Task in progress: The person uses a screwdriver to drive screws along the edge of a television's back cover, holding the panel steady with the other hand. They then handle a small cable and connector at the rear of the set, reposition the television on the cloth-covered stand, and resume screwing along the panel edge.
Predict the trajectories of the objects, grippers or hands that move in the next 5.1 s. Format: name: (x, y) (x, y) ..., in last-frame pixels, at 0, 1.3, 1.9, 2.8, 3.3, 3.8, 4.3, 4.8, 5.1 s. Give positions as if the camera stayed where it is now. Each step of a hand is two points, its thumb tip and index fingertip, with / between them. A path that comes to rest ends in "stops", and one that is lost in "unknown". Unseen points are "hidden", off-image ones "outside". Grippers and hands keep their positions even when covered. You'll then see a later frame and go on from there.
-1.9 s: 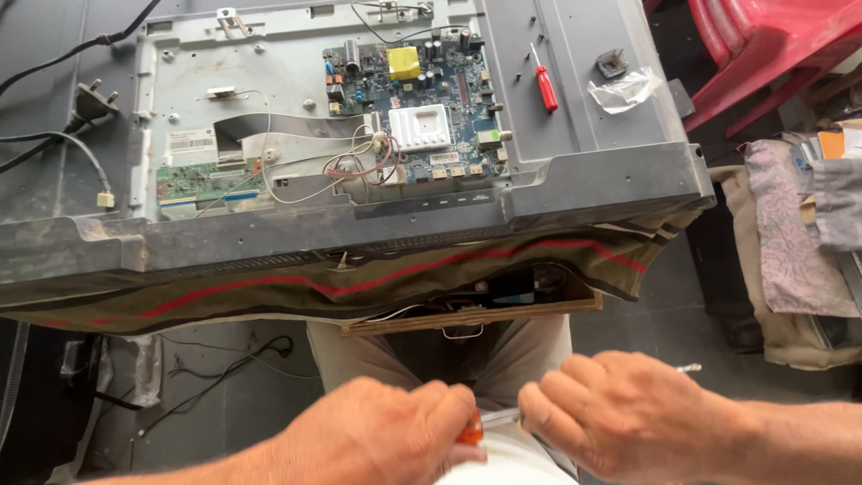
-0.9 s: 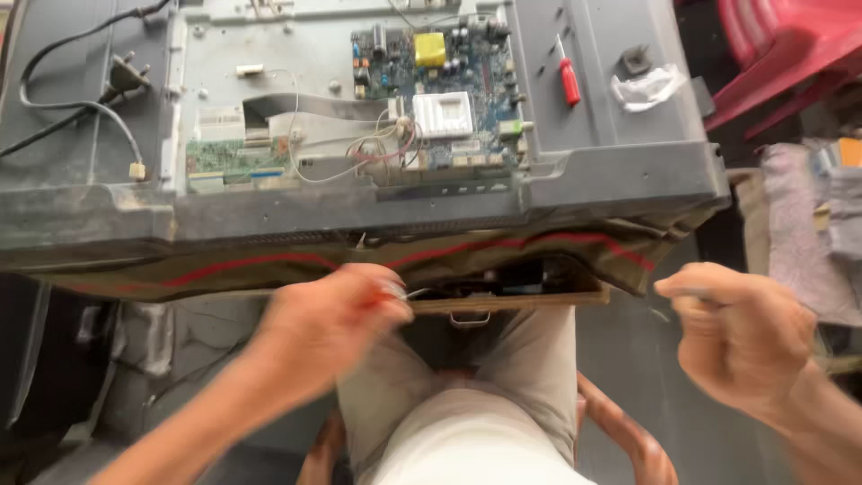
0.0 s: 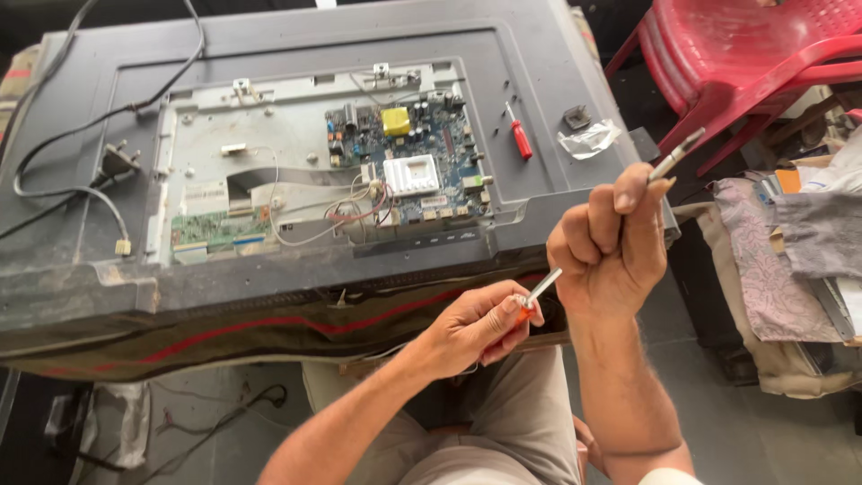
long screwdriver with orange-red handle: (527, 303) (603, 377) (595, 369) (599, 369) (570, 390) (498, 387) (503, 387) (499, 388) (497, 383)
left hand: (515, 300)/(534, 321) (586, 245)/(569, 194) (577, 250)/(558, 199) (576, 250)/(564, 203) (578, 251)/(561, 198) (535, 259)/(527, 196) (530, 252)/(525, 198) stops
right hand: (672, 194)/(623, 217) (619, 434)/(608, 401) (620, 413)/(596, 388) (622, 419)/(608, 386) (599, 443)/(575, 415) (520, 436)/(501, 405) (524, 434)/(505, 403) (520, 435)/(504, 397) (507, 440)/(506, 391)

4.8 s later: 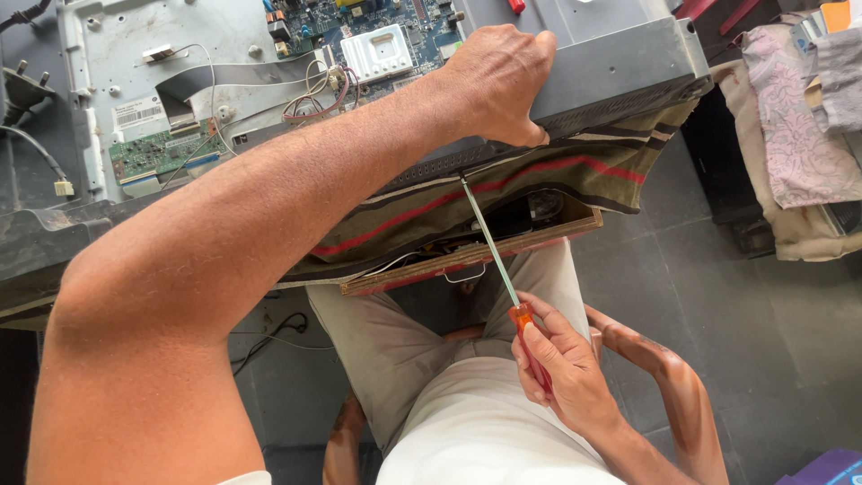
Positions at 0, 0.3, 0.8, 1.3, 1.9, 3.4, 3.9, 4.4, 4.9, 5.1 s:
long screwdriver with orange-red handle: (509, 287) (507, 282) (507, 281) (512, 281) (510, 283) (284, 339) (271, 346) (269, 345) (284, 336) (289, 330)
left hand: (535, 133)/(520, 67) (535, 133)/(520, 67) (532, 133)/(520, 63) (533, 133)/(516, 69) (538, 134)/(516, 66) (182, 244)/(90, 190) (157, 247)/(46, 188) (157, 246)/(58, 208) (157, 245)/(65, 211) (163, 242)/(72, 206)
right hand: (534, 330)/(516, 296) (521, 337)/(517, 290) (517, 336)/(519, 288) (522, 337)/(520, 294) (533, 346)/(523, 306) (291, 367)/(286, 368) (270, 374)/(268, 370) (260, 379)/(262, 363) (277, 371)/(277, 332) (283, 366)/(284, 327)

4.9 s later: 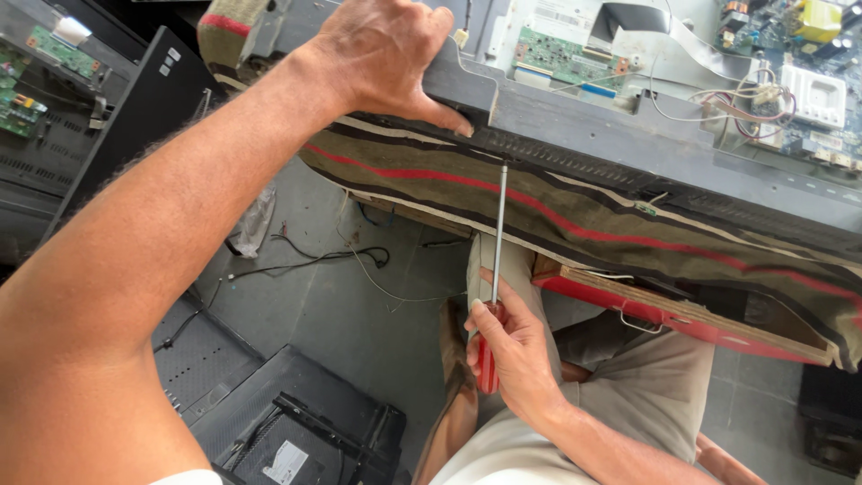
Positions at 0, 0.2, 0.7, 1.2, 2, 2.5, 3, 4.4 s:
long screwdriver with orange-red handle: (496, 280) (500, 278) (401, 252) (331, 228) (347, 233) (346, 234) (346, 236) (375, 258)
left hand: (456, 129)/(412, 47) (460, 129)/(417, 46) (352, 54)/(299, 3) (331, 269)/(324, 246) (349, 265)/(337, 235) (351, 264)/(338, 233) (351, 264)/(343, 229) (379, 294)/(368, 260)
right hand: (479, 309)/(480, 271) (483, 307)/(485, 271) (397, 274)/(386, 283) (319, 264)/(318, 267) (421, 93)/(438, 2) (424, 94)/(441, 2) (403, 102)/(431, 7) (404, 95)/(435, 11)

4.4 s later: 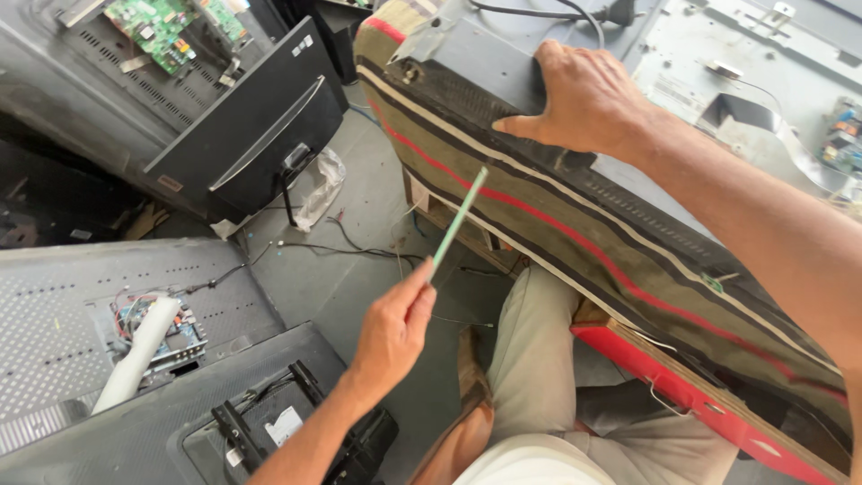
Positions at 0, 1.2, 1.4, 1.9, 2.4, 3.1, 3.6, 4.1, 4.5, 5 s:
long screwdriver with orange-red handle: (439, 259) (520, 288) (521, 290) (520, 291) (521, 286) (524, 289) (521, 290) (521, 296) stops
left hand: (433, 292)/(433, 259) (511, 323)/(513, 287) (513, 325)/(516, 289) (513, 323)/(516, 287) (511, 326)/(511, 289) (514, 323)/(518, 289) (514, 320)/(505, 282) (507, 317)/(519, 335) (505, 313)/(519, 332) (502, 312)/(515, 330)
right hand: (507, 129)/(556, 69) (533, 152)/(583, 87) (542, 173)/(591, 106) (527, 159)/(579, 90) (529, 156)/(574, 100) stops

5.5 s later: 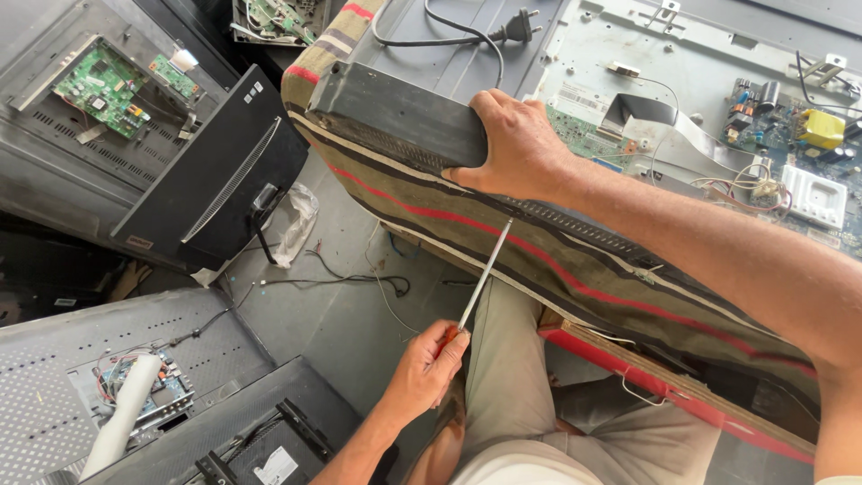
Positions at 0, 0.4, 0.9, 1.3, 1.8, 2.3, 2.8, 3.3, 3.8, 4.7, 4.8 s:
long screwdriver with orange-red handle: (467, 311) (472, 310) (464, 316) (468, 315) (474, 309) (466, 311) (406, 282) (410, 283) (410, 283) (404, 276) (404, 277)
left hand: (462, 337)/(467, 346) (465, 336)/(471, 342) (450, 328)/(474, 352) (457, 331)/(474, 350) (473, 334)/(474, 341) (459, 336)/(461, 349) (391, 298)/(420, 317) (387, 290)/(422, 318) (385, 289)/(416, 317) (399, 299)/(402, 317) (397, 301)/(404, 319)
right hand: (453, 177)/(481, 117) (452, 175)/(480, 115) (455, 173)/(496, 121) (458, 183)/(498, 119) (458, 181)/(495, 125) (447, 165)/(493, 108) (455, 162)/(500, 107) stops

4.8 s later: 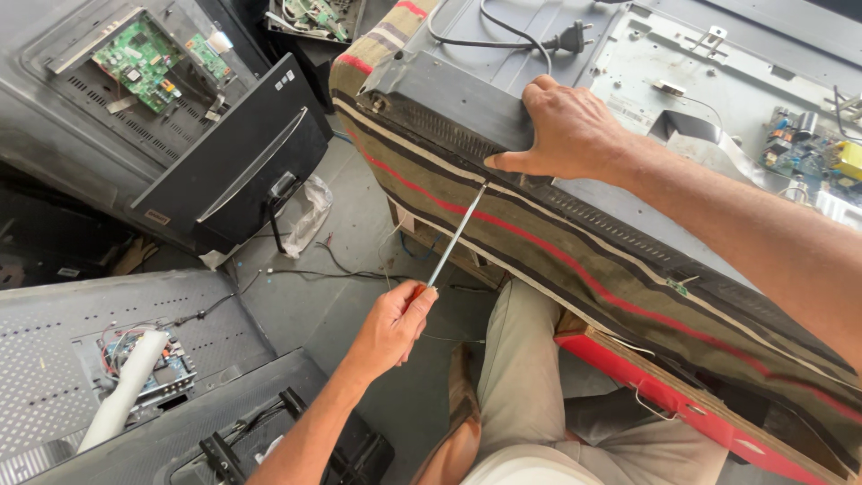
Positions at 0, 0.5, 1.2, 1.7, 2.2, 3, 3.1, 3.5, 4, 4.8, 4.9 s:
long screwdriver with orange-red handle: (436, 272) (470, 300) (469, 298) (471, 300) (476, 310) (530, 331) (531, 324) (633, 341) (693, 426) (675, 423) (674, 424)
left hand: (429, 295)/(432, 314) (455, 314)/(473, 336) (453, 305)/(473, 332) (465, 309)/(475, 330) (470, 330)/(478, 349) (515, 353)/(522, 370) (519, 350)/(529, 365) (621, 369)/(636, 370) (634, 267)/(654, 195) (614, 260)/(632, 200) (616, 262)/(634, 199)
right hand: (497, 165)/(543, 117) (495, 167)/(540, 116) (493, 170)/(538, 117) (493, 169)/(536, 117) (489, 167)/(534, 115) (525, 162)/(563, 91) (600, 170)/(628, 126) (601, 402)/(597, 374) outside/(684, 458) outside/(670, 456) outside/(670, 454)

